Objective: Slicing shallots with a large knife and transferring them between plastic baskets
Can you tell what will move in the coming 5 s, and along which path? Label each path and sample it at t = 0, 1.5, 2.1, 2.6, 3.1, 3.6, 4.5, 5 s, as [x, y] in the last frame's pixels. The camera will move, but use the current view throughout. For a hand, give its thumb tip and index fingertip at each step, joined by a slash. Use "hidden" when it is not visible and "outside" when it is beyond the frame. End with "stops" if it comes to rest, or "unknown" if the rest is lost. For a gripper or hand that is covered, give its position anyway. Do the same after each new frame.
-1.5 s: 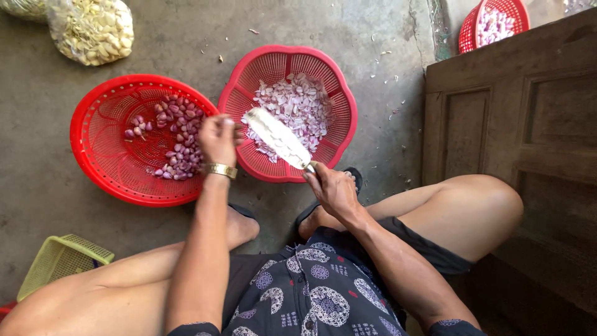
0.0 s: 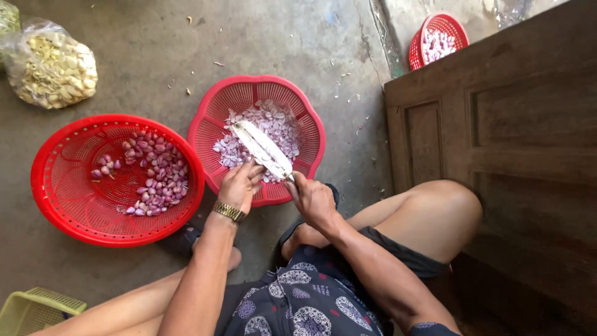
large slicing knife: [264, 150] [258, 157] [255, 157] [256, 160] [255, 167] [263, 153] [258, 160] [259, 160]
left hand: [252, 155]/[257, 162] [157, 192]/[155, 184] [186, 151]/[188, 155] [242, 165]/[238, 161] [234, 159]/[241, 167] [250, 155]/[252, 161] [248, 158]/[247, 165] [239, 150]/[235, 152]
right hand: [289, 185]/[293, 178] [286, 191]/[290, 185] [283, 191]/[288, 189] [284, 192]/[290, 189] [284, 199]/[287, 188] [290, 188]/[294, 182] [286, 194]/[292, 190] [287, 194]/[293, 189]

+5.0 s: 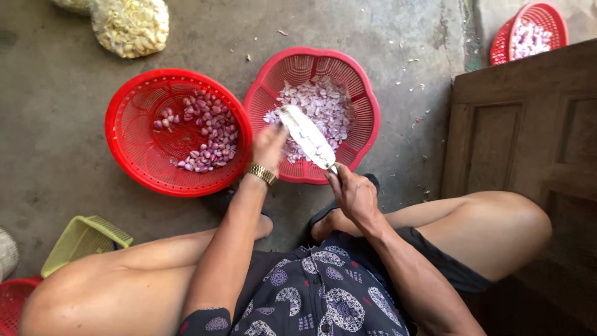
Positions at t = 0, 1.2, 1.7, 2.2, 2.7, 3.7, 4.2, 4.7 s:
large slicing knife: [308, 137] [305, 139] [305, 141] [312, 129] [303, 150] [306, 143] [308, 135] [305, 138]
left hand: [291, 123]/[286, 125] [232, 145]/[226, 142] [267, 130]/[266, 128] [304, 134]/[308, 142] [280, 123]/[285, 136] [289, 129]/[296, 136] [229, 144]/[225, 136] [224, 138]/[225, 140]

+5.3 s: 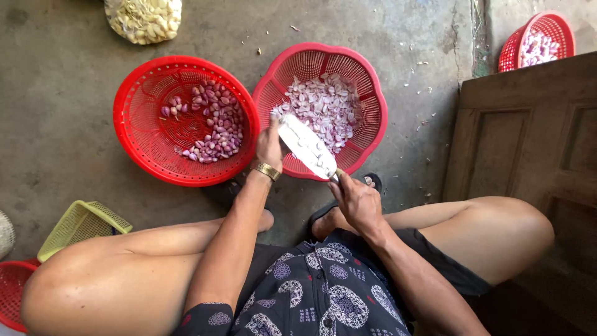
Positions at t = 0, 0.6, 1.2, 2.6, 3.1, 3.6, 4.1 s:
large slicing knife: [309, 147] [315, 134] [311, 139] [327, 139] [317, 146] [317, 144] [319, 153]
left hand: [273, 112]/[285, 125] [300, 120]/[305, 131] [299, 125]/[304, 136] [344, 176]/[339, 179] [349, 219]/[336, 215] [338, 215]/[331, 213] [213, 122]/[214, 122]
right hand: [331, 185]/[337, 176] [335, 175]/[340, 167] [334, 177]/[339, 168] [344, 173]/[346, 168] [336, 178]/[338, 176] [331, 173]/[337, 174] [330, 180]/[327, 187]

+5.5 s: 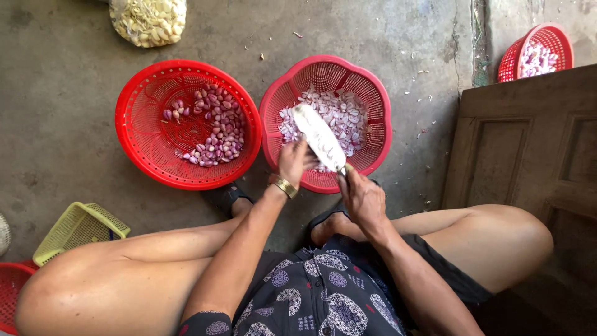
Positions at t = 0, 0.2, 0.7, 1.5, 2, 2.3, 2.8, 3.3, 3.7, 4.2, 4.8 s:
large slicing knife: [320, 138] [313, 150] [317, 141] [316, 152] [323, 139] [317, 147] [332, 129] [323, 136] [323, 135] [317, 138] [319, 140]
peeled shallot: hidden hidden hidden hidden hidden hidden hidden hidden [232, 125] [290, 138] hidden
left hand: [304, 132]/[310, 143] [293, 127]/[299, 138] [309, 138]/[310, 142] [300, 130]/[301, 136] [315, 135]/[316, 141] [305, 134]/[304, 139] [319, 151]/[319, 145] [228, 143]/[227, 140] [227, 117]/[228, 123] [288, 123]/[292, 135] [303, 126]/[309, 138]
right hand: [337, 179]/[344, 172] [332, 190]/[338, 180] [335, 181]/[340, 171] [335, 191]/[344, 189] [340, 179]/[346, 171] [336, 187]/[345, 184] [345, 171]/[354, 165] [338, 176]/[346, 169] [337, 175]/[345, 173] [336, 179]/[343, 174] [336, 180]/[344, 176]

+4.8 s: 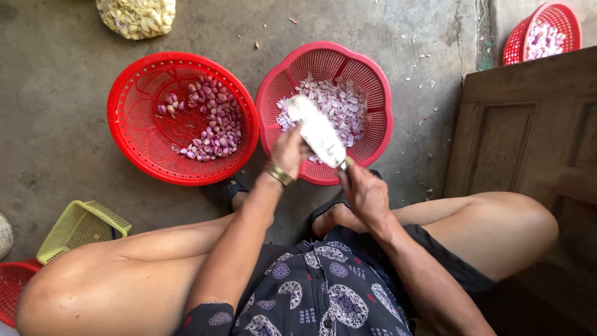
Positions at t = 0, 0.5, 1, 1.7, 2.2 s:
left hand: [302, 118]/[308, 130] [306, 121]/[309, 131] [315, 128]/[315, 137] [311, 123]/[312, 131] [298, 121]/[291, 110]
right hand: [337, 173]/[345, 169] [336, 174]/[346, 174] [338, 170]/[346, 165] [339, 172]/[346, 167] [345, 170]/[352, 157]

